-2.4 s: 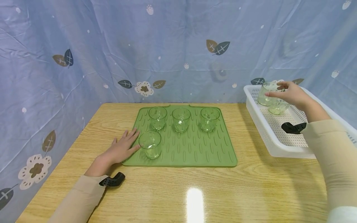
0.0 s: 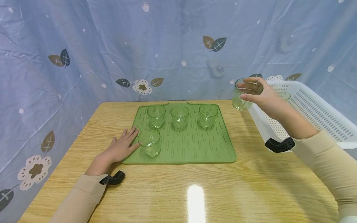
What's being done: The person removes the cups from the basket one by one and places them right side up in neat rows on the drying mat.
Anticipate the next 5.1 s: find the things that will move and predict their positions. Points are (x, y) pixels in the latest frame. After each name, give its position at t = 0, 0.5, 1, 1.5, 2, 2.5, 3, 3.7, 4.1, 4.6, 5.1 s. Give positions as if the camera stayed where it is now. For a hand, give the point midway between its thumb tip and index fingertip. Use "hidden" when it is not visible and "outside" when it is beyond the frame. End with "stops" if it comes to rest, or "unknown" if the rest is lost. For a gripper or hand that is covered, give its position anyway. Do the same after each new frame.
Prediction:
clear green glass cup: (244, 94) (235, 101) (222, 109) (210, 120) (196, 131) (187, 137) (182, 141) (179, 145) stops
right hand: (243, 88) (233, 96) (219, 106) (207, 119) (193, 128) (184, 133) (178, 139) (175, 143) (176, 143) (175, 143) (179, 141)

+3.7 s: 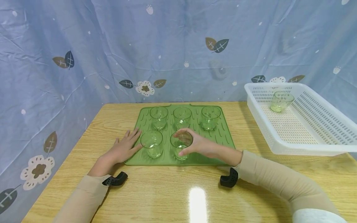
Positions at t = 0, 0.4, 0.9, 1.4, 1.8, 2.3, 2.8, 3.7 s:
right hand: (178, 144) (178, 144) (178, 144) (182, 142) (193, 137) (210, 126) (229, 106) (266, 76)

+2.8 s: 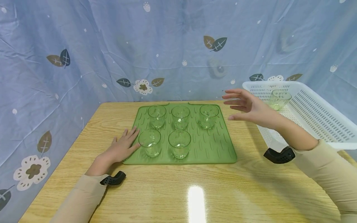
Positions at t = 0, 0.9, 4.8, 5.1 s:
clear green glass cup: (279, 100) (279, 100) hidden (275, 93)
right hand: (228, 104) (264, 75) unknown

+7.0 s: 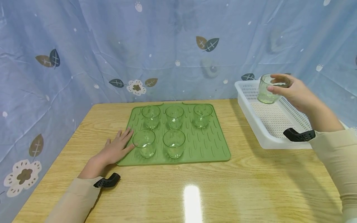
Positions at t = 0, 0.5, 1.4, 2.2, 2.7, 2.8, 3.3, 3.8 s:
clear green glass cup: (270, 89) (257, 91) (229, 106) (211, 126) (206, 135) (206, 137) (206, 141) (206, 141)
right hand: (270, 81) (257, 83) (228, 100) (208, 123) (202, 133) (202, 134) (202, 139) (203, 140)

